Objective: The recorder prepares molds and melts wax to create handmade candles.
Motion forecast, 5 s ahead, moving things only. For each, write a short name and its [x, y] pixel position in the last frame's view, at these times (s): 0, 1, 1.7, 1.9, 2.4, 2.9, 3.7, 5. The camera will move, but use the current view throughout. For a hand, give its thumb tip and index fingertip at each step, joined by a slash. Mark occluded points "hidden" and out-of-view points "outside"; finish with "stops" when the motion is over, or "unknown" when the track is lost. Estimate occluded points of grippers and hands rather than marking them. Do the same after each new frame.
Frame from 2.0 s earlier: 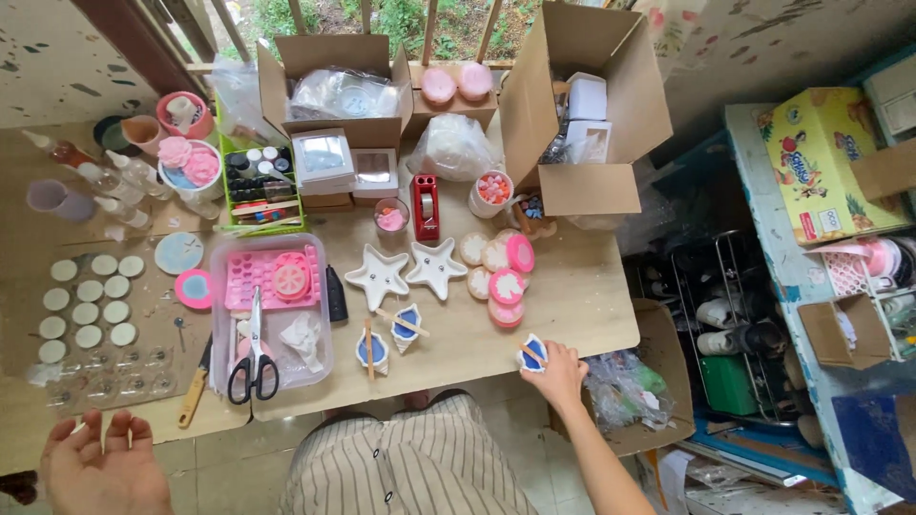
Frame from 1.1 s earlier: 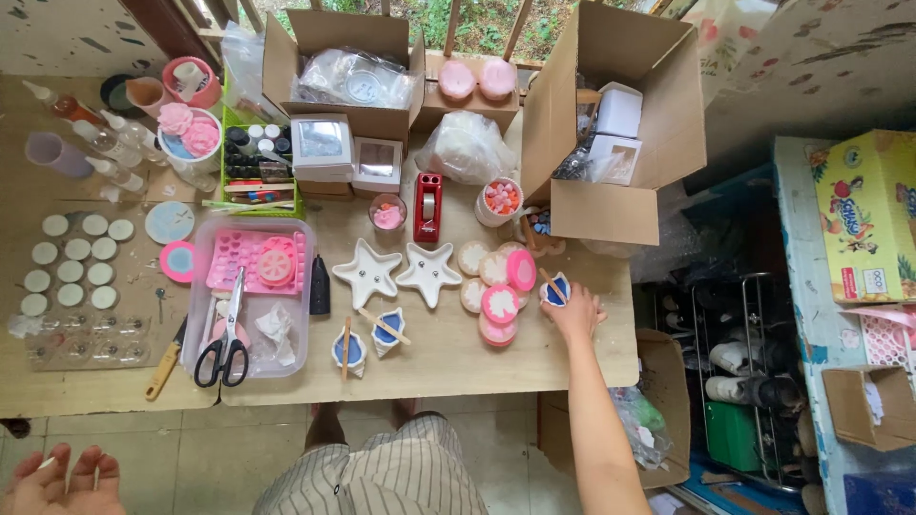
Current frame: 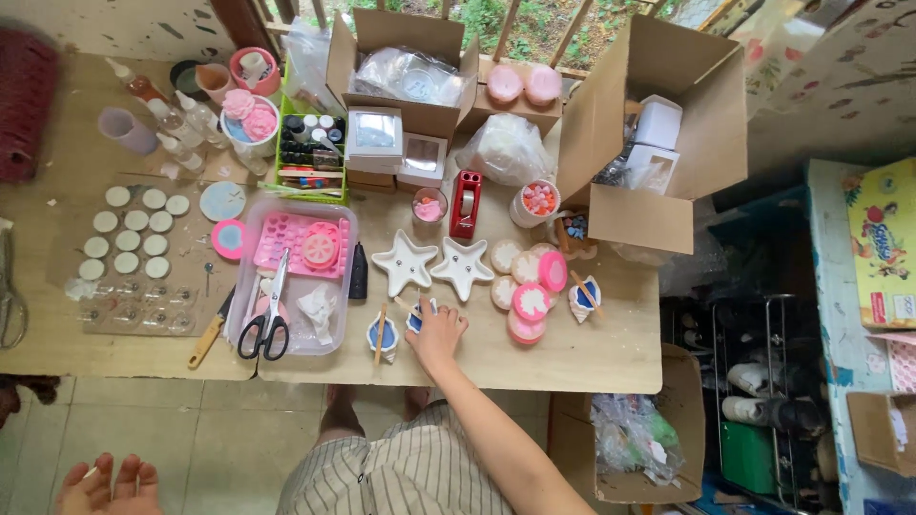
blue and white shell candle with stick: [419, 318] [633, 300] [612, 293] stops
blue and white shell candle with stick: [381, 336] [381, 336] [381, 336] [381, 336] [386, 333] [585, 354] [599, 337] [599, 337]
white starfish dish: [462, 266] [462, 266] [462, 266] [462, 266] [462, 266] [462, 266] [450, 256] [453, 319]
left hand: [88, 473]/[81, 469] [142, 423]/[125, 414] [125, 445]/[114, 443] [125, 425]/[119, 417] [104, 442]/[96, 430] [187, 363]/[190, 350] [384, 296]/[379, 294] [372, 305]/[373, 308]
right hand: [410, 335]/[422, 301] [625, 314]/[641, 285] [577, 303]/[583, 295] [401, 345]/[418, 307] [374, 349]/[397, 324] [564, 363]/[595, 352] [449, 289]/[479, 260] [440, 344]/[473, 318]

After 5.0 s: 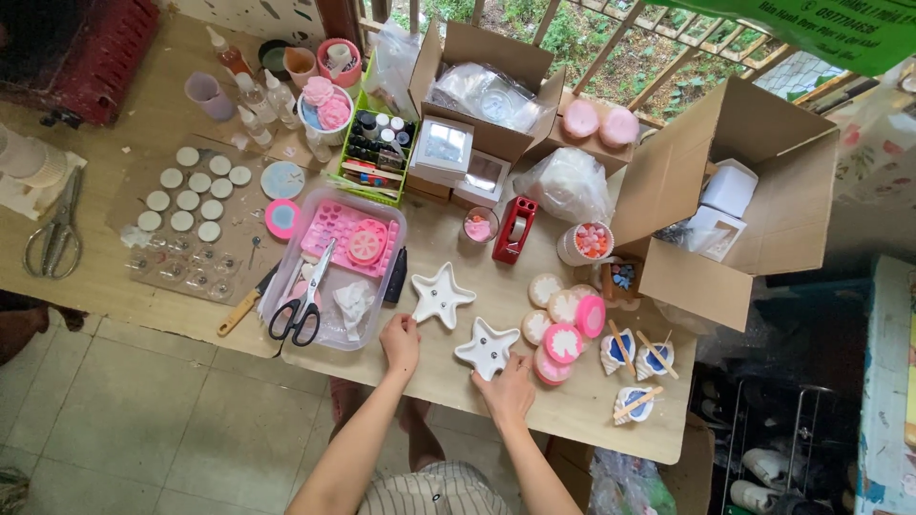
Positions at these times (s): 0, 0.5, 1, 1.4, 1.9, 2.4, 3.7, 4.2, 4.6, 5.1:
white starfish dish: [487, 348] [513, 329] stops
translucent lilac-pink plastic cup: [209, 96] [209, 96] [209, 96] [209, 96] [195, 89] [20, 89] outside outside outside outside
thin metal stirring spoon: hidden hidden hidden hidden [225, 75] [66, 97] outside outside outside outside
blue wax lump: hidden hidden hidden hidden [202, 95] hidden outside outside outside outside
left hand: [412, 320]/[412, 322] [481, 348]/[471, 316] [307, 288]/[339, 278] [57, 264]/[72, 266] [42, 229]/[64, 226] outside/[32, 74] outside outside outside outside
right hand: [475, 376]/[512, 355] [485, 331]/[477, 321] [417, 322]/[421, 297] [253, 168]/[252, 171] [210, 83]/[222, 92] [69, 91]/[73, 96] outside outside outside outside

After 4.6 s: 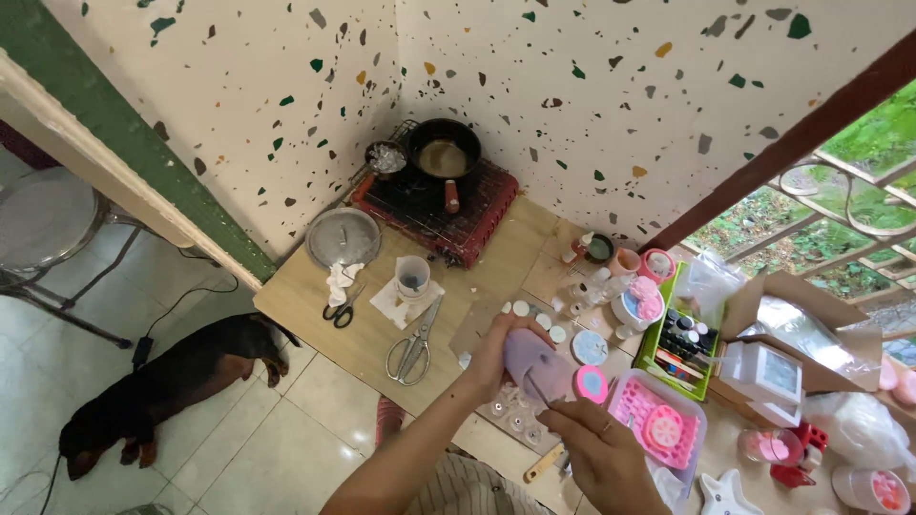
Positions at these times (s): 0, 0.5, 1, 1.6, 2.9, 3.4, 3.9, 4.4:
translucent lilac-pink plastic cup: [535, 366] [499, 319] [484, 300] [470, 291] [451, 340] [459, 319] stops
thin metal stirring spoon: [541, 392] [516, 330] [513, 323] [533, 313] [557, 240] [468, 169] [426, 146] [411, 126]
blue wax lump: [527, 353] [494, 327] [480, 311] [481, 297] [503, 232] [422, 163] [395, 139] hidden
left hand: [508, 309]/[546, 346] [475, 267]/[511, 306] [457, 245]/[496, 287] [439, 245]/[479, 274] [459, 359]/[453, 333] [443, 350]/[444, 327] [365, 164]/[362, 164] [400, 127]/[407, 117]
right hand: [576, 433]/[557, 412] [540, 376]/[528, 356] [558, 339]/[539, 338] [586, 322]/[568, 321] [614, 246]/[599, 243] [508, 169]/[496, 169] [438, 144]/[433, 145] [422, 131]/[413, 121]

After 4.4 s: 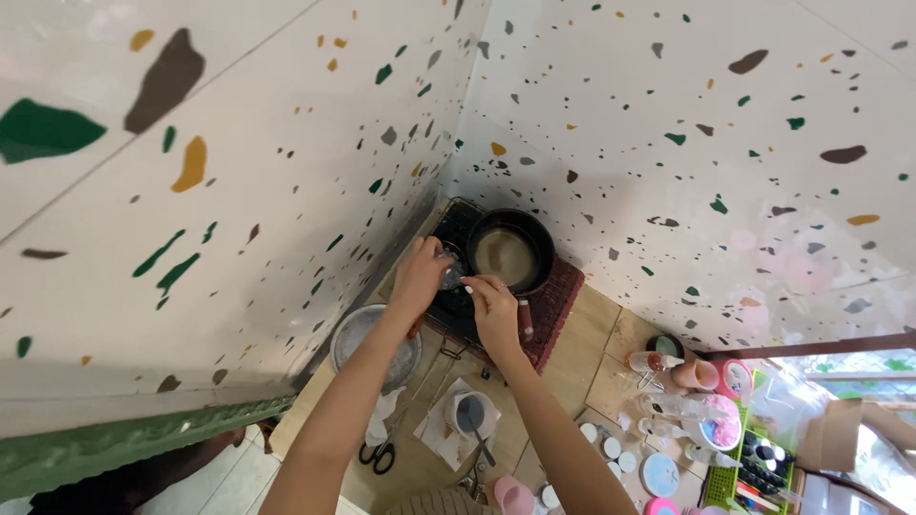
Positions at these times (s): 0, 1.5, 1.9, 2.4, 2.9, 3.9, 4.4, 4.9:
small metal melting pan with wooden handle: [449, 269] [449, 269] [437, 279] [457, 279] [469, 282] stops
black saucepan: [508, 252] [508, 269] [503, 268] [567, 301] [621, 382] outside outside outside
clear measuring cup with spoon: [469, 413] [469, 413] [469, 413] [469, 413] [469, 413] [442, 425] [549, 444] [552, 418]
left hand: [442, 271]/[451, 259] [428, 284]/[428, 272] [414, 321]/[402, 323] [433, 321]/[429, 317] [440, 326]/[428, 322] [464, 458]/[451, 424] [548, 469]/[549, 427] [475, 484]/[495, 458]
right hand: [475, 292]/[465, 280] [505, 341]/[524, 348] [508, 334]/[521, 341] [564, 378]/[575, 382] [611, 469]/[620, 480] outside outside outside

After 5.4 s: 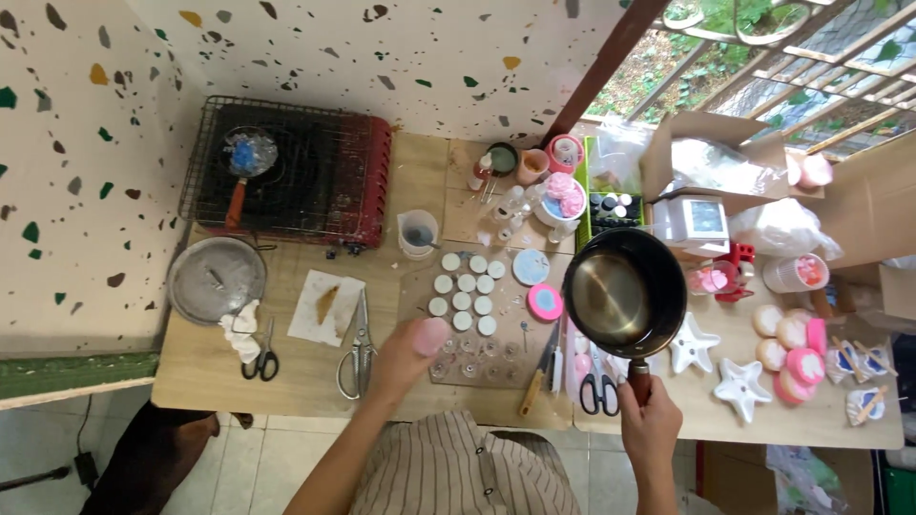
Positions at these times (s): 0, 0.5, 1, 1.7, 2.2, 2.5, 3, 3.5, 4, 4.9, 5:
translucent lilac-pink plastic cup: [428, 338] [522, 315] [515, 309] stops
black saucepan: [625, 293] [633, 306] [594, 275] [582, 262] [580, 258] [570, 255] [543, 260] [468, 283] [387, 302] [352, 327] [355, 330]
large silver scissors: [358, 352] [358, 352] [353, 354] [305, 380] [186, 368] [155, 361] stops
stained white paper towel: [326, 308] [326, 308] [326, 308] [326, 308] [326, 308] [326, 308] [316, 301] [325, 306] [347, 343] stops
left hand: [435, 352]/[424, 319] [518, 333]/[504, 288] [365, 362]/[332, 366] [323, 406]/[297, 399] [221, 377]/[193, 387] [218, 365]/[194, 371] [334, 326]/[322, 319] [374, 332]/[370, 317] [375, 366]/[368, 348] [347, 405]/[351, 399] [357, 400]/[361, 394]
right hand: [622, 380]/[632, 386] [641, 398]/[654, 401] [608, 362]/[617, 362] [587, 346]/[598, 350] [574, 344]/[587, 348] [565, 344]/[579, 346] [550, 348]/[563, 346] [495, 363]/[509, 361] [429, 364]/[441, 355] [372, 389]/[390, 384] [364, 400]/[383, 392]

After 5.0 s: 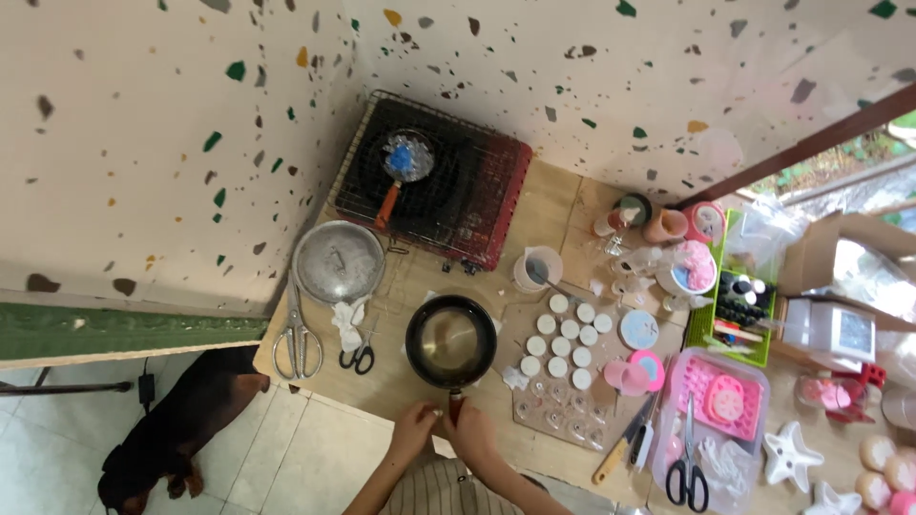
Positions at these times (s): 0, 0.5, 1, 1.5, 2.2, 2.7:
thin metal stirring spoon: hidden hidden [592, 356] [584, 396] [586, 408] [596, 401]
black saucepan: [451, 342] [440, 337] [445, 321] [443, 340] stops
left hand: [433, 410]/[435, 404] [412, 397]/[417, 395] [379, 352]/[375, 356] [398, 207]/[380, 190] [391, 240]/[364, 218] [378, 372]/[368, 351]
right hand: [443, 413]/[460, 410] [488, 392]/[491, 393] [636, 375]/[616, 368] [633, 414]/[611, 406] [632, 424]/[613, 417] [638, 417]/[619, 410]

